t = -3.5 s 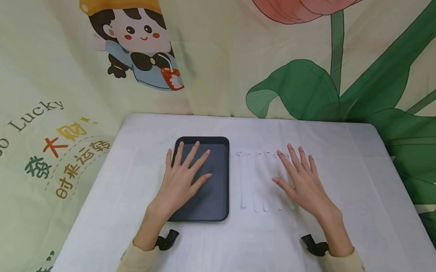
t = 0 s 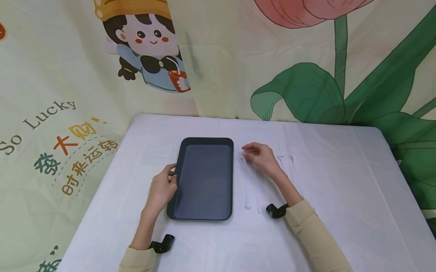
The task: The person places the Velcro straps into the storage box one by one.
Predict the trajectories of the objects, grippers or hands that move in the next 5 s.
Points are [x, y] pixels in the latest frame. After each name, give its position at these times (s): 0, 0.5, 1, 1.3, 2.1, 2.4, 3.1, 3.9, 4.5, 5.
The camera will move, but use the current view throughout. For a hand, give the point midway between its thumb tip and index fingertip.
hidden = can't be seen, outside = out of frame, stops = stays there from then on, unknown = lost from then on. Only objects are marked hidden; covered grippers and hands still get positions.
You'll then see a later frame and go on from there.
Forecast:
white Velcro strap: [246, 181] [246, 180] [246, 179] [246, 178] [233, 177] [220, 177] [198, 174] [183, 176] [181, 181] [181, 186]
right hand: [233, 151] [234, 152] [236, 150] [235, 147] [222, 143] [210, 143] [192, 143] [178, 145] [175, 151] [173, 158]

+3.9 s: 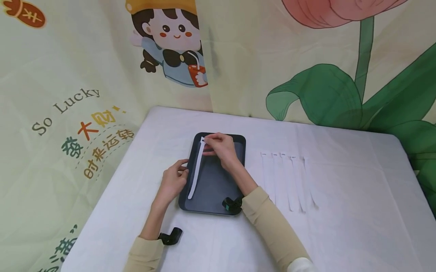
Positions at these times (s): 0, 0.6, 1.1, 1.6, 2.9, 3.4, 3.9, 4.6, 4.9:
white Velcro strap: [197, 168] [194, 173] [193, 179] stops
right hand: [194, 139] [190, 144] [188, 150] [187, 152] [208, 143] [229, 142] [250, 140] [255, 142] [254, 143]

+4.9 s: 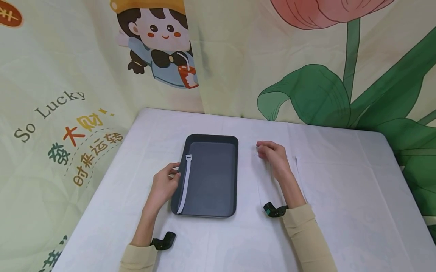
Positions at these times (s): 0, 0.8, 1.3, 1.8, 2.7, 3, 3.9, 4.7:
white Velcro strap: [259, 183] [259, 183] [260, 182] [260, 180] [255, 175] [253, 174] [231, 173] [212, 175]
right hand: [247, 145] [244, 149] [245, 153] [245, 151] [242, 143] [241, 141] [223, 141] [205, 143]

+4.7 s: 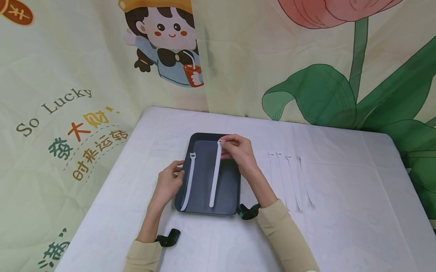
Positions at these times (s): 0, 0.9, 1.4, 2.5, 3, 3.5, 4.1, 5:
white Velcro strap: [216, 173] [201, 174] [199, 177] stops
right hand: [209, 142] [194, 145] [192, 148] [191, 146] [199, 142] [204, 141] [209, 141] [236, 142]

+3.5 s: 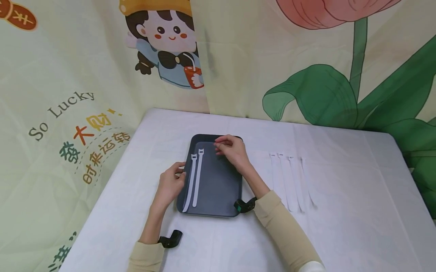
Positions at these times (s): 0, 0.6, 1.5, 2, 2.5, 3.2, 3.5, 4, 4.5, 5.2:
right hand: [205, 142] [211, 142] [237, 142] [259, 145] [264, 146] [263, 148] [262, 149] [259, 152] [259, 149] [255, 146]

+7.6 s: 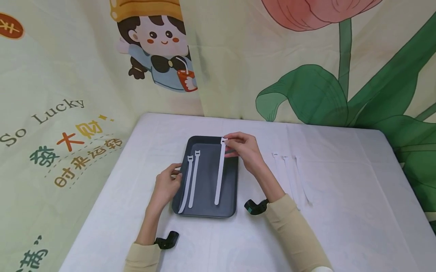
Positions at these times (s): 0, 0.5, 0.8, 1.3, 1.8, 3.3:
white Velcro strap: [220, 171] [213, 173] [210, 174] [205, 177] [201, 180] [199, 184]
right hand: [214, 140] [207, 142] [203, 144] [197, 147] [194, 151] [201, 146]

